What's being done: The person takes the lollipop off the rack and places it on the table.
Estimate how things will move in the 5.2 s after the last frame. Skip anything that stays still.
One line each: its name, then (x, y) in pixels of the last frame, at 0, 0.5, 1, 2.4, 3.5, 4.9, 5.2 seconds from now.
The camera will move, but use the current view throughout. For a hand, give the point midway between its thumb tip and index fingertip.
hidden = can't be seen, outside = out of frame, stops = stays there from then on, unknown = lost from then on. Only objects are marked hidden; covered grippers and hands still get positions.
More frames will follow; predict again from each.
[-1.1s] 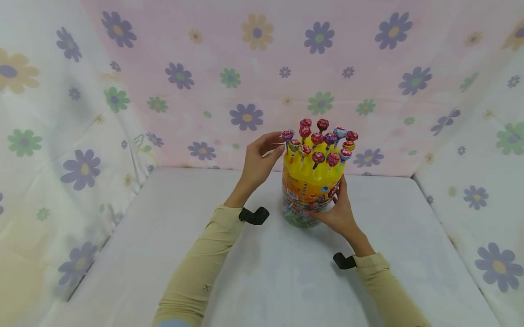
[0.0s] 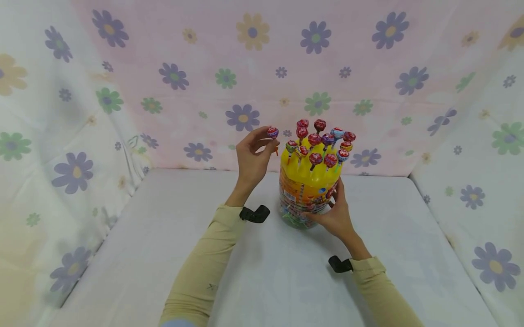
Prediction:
purple lollipop with orange stick: (273, 134) (262, 152) (257, 172) (259, 189) stops
left hand: (269, 135) (259, 154) (254, 174) (253, 191) (252, 191) (283, 150) (285, 149)

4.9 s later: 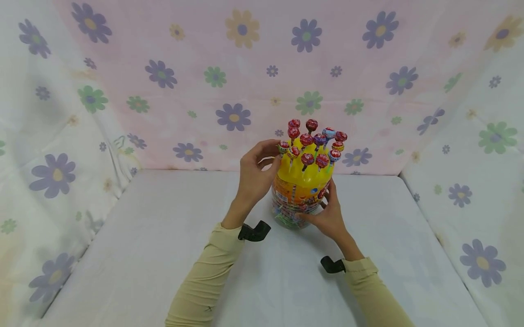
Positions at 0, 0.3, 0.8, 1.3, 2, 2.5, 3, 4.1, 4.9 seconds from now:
green lollipop with orange stick: (284, 147) (283, 147) (278, 141) (261, 149) (249, 177) (243, 187) (240, 188) (243, 190) hidden
left hand: (275, 150) (276, 150) (272, 144) (258, 152) (246, 179) (238, 190) (235, 190) (238, 192) (246, 168)

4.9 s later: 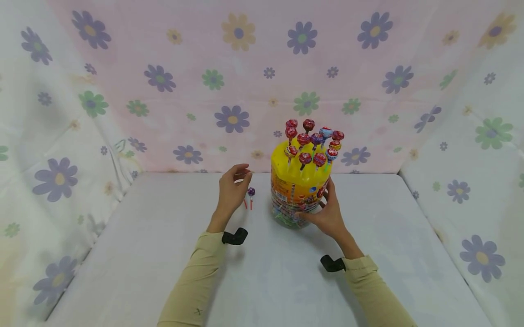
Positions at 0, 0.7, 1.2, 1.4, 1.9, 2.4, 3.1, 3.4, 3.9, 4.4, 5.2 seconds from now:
orange lollipop with yellow stick: (292, 152) (292, 152) (292, 152) (292, 153) (290, 148) (275, 146) (258, 174) (252, 182) (240, 190) (234, 192) (232, 193)
left hand: (245, 169) (274, 154) (283, 156) (283, 156) (282, 151) (269, 152) (253, 178) (246, 186) (234, 194) (229, 194) (228, 194)

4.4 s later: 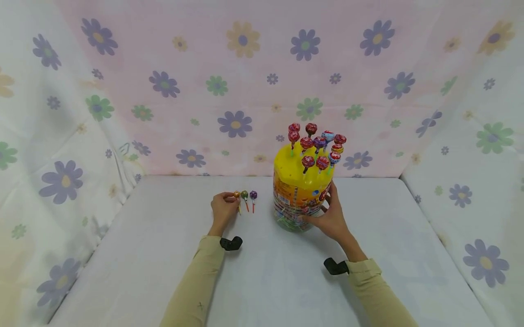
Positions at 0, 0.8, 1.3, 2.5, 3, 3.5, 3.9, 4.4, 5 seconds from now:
red lollipop with green stick: (293, 136) (293, 136) (293, 136) (293, 136) (295, 136) (279, 134) (249, 154) (225, 170) (221, 193)
left hand: (231, 198) (230, 197) (240, 191) (285, 141) (289, 138) (275, 137) (247, 157) (222, 171) (217, 194)

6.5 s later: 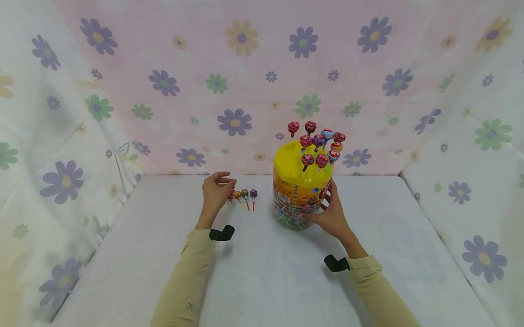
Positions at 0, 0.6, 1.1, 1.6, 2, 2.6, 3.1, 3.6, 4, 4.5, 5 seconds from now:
red lollipop with yellow stick: (294, 127) (294, 127) (294, 127) (294, 128) (295, 125) (269, 129) (237, 171) (219, 192) (222, 197) stops
left hand: (229, 176) (264, 144) (278, 136) (287, 132) (289, 128) (265, 132) (233, 173) (216, 195) (216, 199) (216, 199) (233, 177)

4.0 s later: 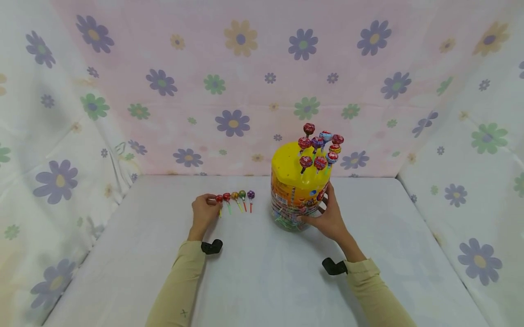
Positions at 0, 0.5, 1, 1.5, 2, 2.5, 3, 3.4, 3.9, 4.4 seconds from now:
dark red lollipop: (305, 162) (305, 162) (305, 162) (305, 162) (305, 161) (306, 160) (277, 153) (240, 167) (215, 192) (210, 200)
left hand: (214, 200) (213, 200) (231, 178) (286, 168) (298, 165) (299, 160) (272, 155) (237, 170) (211, 194) (205, 202)

